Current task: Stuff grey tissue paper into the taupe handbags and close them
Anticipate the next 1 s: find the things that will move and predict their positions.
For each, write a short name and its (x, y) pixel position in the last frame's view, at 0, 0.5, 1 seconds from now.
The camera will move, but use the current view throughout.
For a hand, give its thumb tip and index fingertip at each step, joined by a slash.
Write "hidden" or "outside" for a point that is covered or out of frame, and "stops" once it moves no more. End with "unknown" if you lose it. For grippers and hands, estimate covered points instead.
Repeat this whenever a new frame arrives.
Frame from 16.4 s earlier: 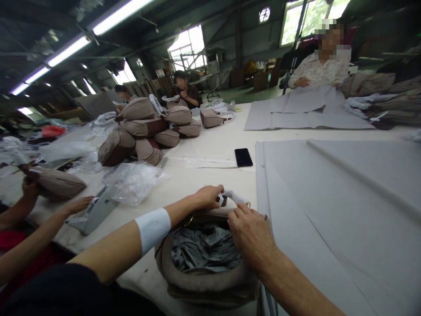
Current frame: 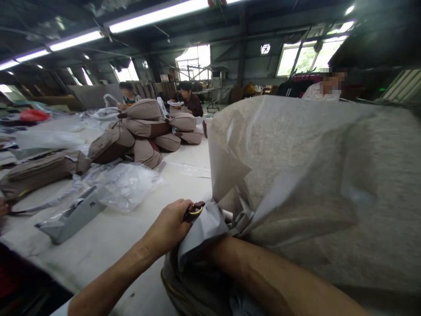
left hand: (191, 217)/(195, 217) (184, 216)/(181, 221) (181, 216)/(179, 218)

